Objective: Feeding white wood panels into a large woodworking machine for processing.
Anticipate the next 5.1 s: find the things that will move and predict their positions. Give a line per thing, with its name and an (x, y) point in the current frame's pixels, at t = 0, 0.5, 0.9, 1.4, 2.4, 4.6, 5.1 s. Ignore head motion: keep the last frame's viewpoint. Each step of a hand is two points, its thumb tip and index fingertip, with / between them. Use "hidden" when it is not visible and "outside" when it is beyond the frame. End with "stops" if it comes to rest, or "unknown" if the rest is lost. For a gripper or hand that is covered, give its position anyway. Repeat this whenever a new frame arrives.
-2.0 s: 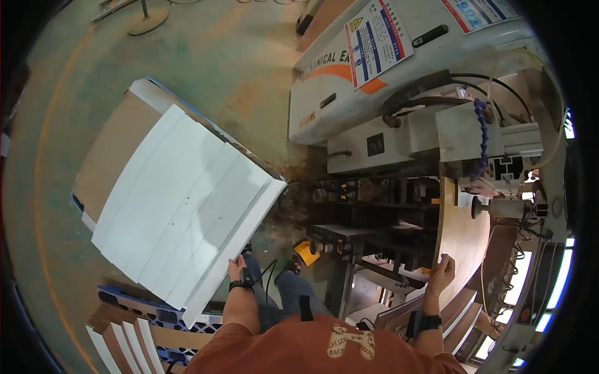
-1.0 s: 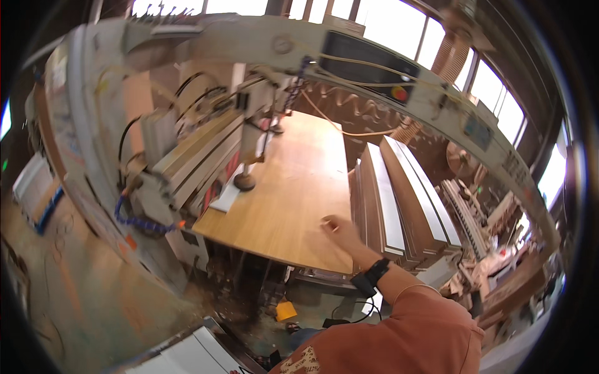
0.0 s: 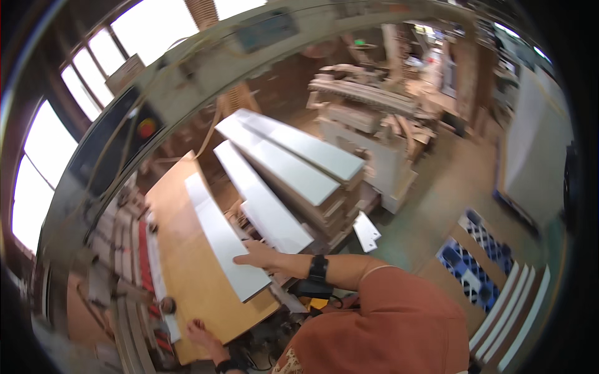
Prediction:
long white wood panel: (157, 276) (157, 276) (157, 276) (159, 278) outside hidden hidden
long white wood panel: (221, 236) (193, 261) (195, 257) (194, 262) (158, 278) stops
long white wood panel: (262, 201) (262, 201) (262, 201) (262, 201) (262, 201) (262, 201) (269, 189)
left hand: (190, 322)/(195, 322) (194, 323)/(189, 326) (185, 320)/(184, 330) (195, 334)/(193, 334) outside outside outside
right hand: (237, 261)/(237, 255) (229, 286)/(225, 275) (231, 278)/(230, 267) (233, 278)/(232, 266) (182, 320)/(181, 314) (225, 290)/(224, 283) (296, 229)/(305, 203)

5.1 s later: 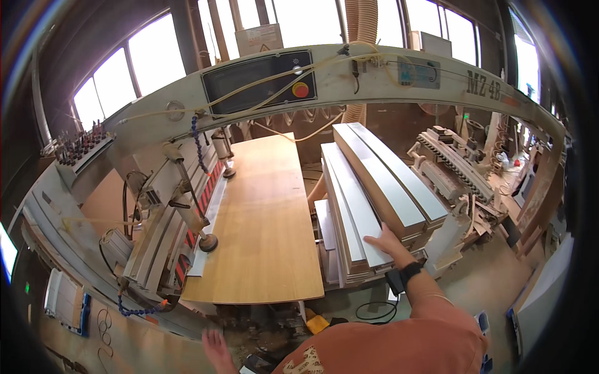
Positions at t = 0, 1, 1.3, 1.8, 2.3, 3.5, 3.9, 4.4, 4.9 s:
long white wood panel: (211, 215) (211, 215) (211, 215) (211, 211) (210, 319) outside outside outside outside
long white wood panel: (357, 198) (266, 217) (266, 215) (267, 216) (254, 203) (212, 231) (214, 220) stops
left hand: (202, 342)/(206, 334) (212, 277)/(201, 277) (200, 278)/(194, 280) (198, 269)/(195, 272) outside outside outside outside outside
right hand: (363, 240)/(377, 224) (271, 256)/(278, 242) (272, 254)/(277, 244) (276, 252)/(281, 242) (262, 228)/(260, 220) (212, 260)/(217, 249) (260, 266)/(264, 268) (258, 265)/(267, 272) (267, 267)/(271, 276)

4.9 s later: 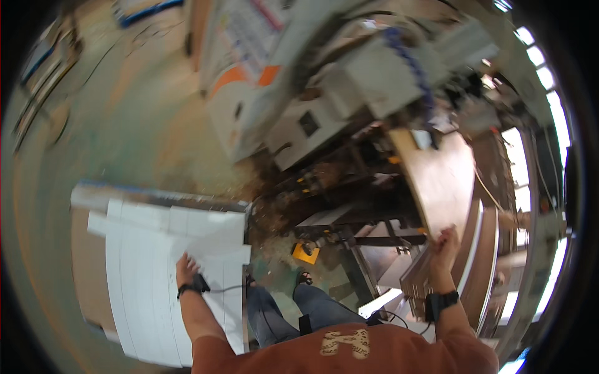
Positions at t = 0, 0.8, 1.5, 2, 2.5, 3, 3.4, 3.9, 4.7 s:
long white wood panel: (423, 138) (423, 138) (423, 138) (423, 138) (436, 122) (387, 168) (226, 300) (151, 325) (165, 357)
long white wood panel: hidden (479, 253) (481, 215) (473, 201) (471, 199) (479, 182) (443, 126) (417, 129) hidden
left hand: (186, 255)/(187, 255) (271, 215)/(278, 208) (400, 150)/(382, 128) (395, 138)/(388, 135) (409, 131)/(391, 125) (227, 243)/(226, 225) (190, 299)/(184, 295) (170, 329)/(174, 323) (184, 349)/(192, 353)
right hand: (453, 227)/(444, 234) (450, 277)/(463, 276) (459, 231)/(454, 227) (445, 226)/(445, 220) (443, 224)/(444, 218) (460, 204)/(459, 195) (403, 138)/(409, 135) (403, 148)/(405, 145) (428, 187)/(431, 181)

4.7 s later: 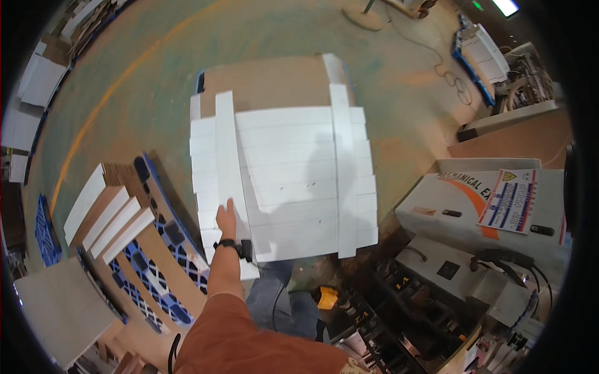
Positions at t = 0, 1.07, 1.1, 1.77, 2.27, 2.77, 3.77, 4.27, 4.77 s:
long white wood panel: (230, 182) (234, 170) stops
long white wood panel: hidden hidden hidden hidden hidden (470, 349) (471, 373) (469, 373) (405, 349)
left hand: (231, 201)/(222, 207) (278, 238)/(277, 230) (278, 235)/(276, 227) (279, 175)/(280, 168) (273, 150)/(272, 128) (308, 253)/(306, 249) (468, 341)/(464, 340) (462, 345)/(462, 341) (403, 326)/(414, 295)
right hand: (446, 371)/(446, 373) outside outside outside outside outside outside outside (453, 370)/(454, 369)

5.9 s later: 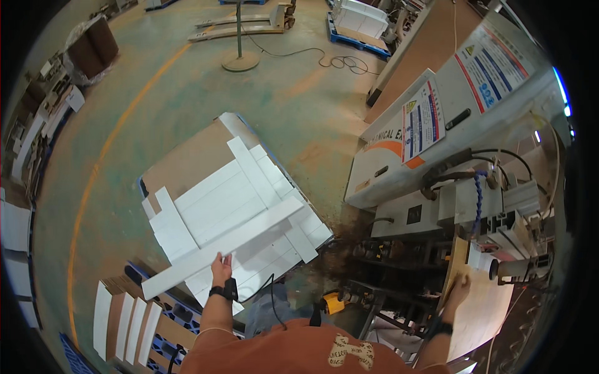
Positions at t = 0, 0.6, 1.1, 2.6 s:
long white wood panel: (225, 245) (228, 222) (236, 219) hidden
left hand: (218, 253)/(219, 253) (221, 226)/(225, 228) (221, 228)/(227, 230) (460, 279)/(461, 271)
right hand: (461, 275)/(466, 276) (467, 307)/(457, 315) (465, 311)/(454, 316) (453, 363)/(452, 360)

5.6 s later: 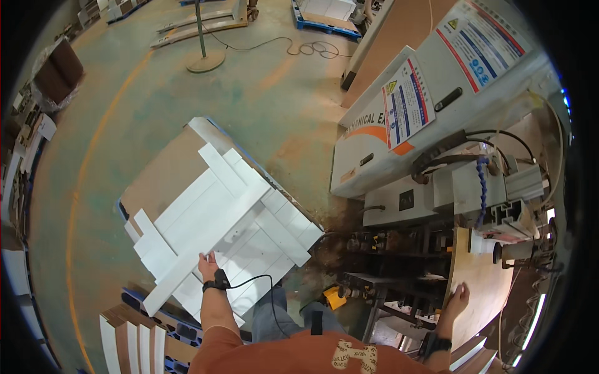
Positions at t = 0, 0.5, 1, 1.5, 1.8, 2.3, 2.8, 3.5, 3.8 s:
long white wood panel: (206, 245) (215, 237) (217, 230) (241, 198) hidden hidden hidden hidden hidden
long white wood panel: (481, 243) (481, 243) (481, 243) (481, 243) (481, 243) (481, 243) (481, 243) (492, 243) (489, 252)
long white wood panel: (459, 369) (459, 369) (459, 369) (459, 369) (459, 369) outside (484, 326) (488, 321) (486, 320)
left hand: (200, 253)/(203, 253) (204, 243)/(209, 243) (201, 243)/(208, 243) (253, 254)/(249, 254) (277, 263)/(277, 253) (455, 251)/(452, 250) (463, 259)/(461, 255) (468, 243)/(462, 230) (453, 258)/(452, 252)
right hand: (463, 283)/(463, 282) (468, 296)/(461, 300) (468, 298)/(460, 300) (464, 310)/(459, 309) (435, 367)/outside outside (462, 332)/(462, 329) stops

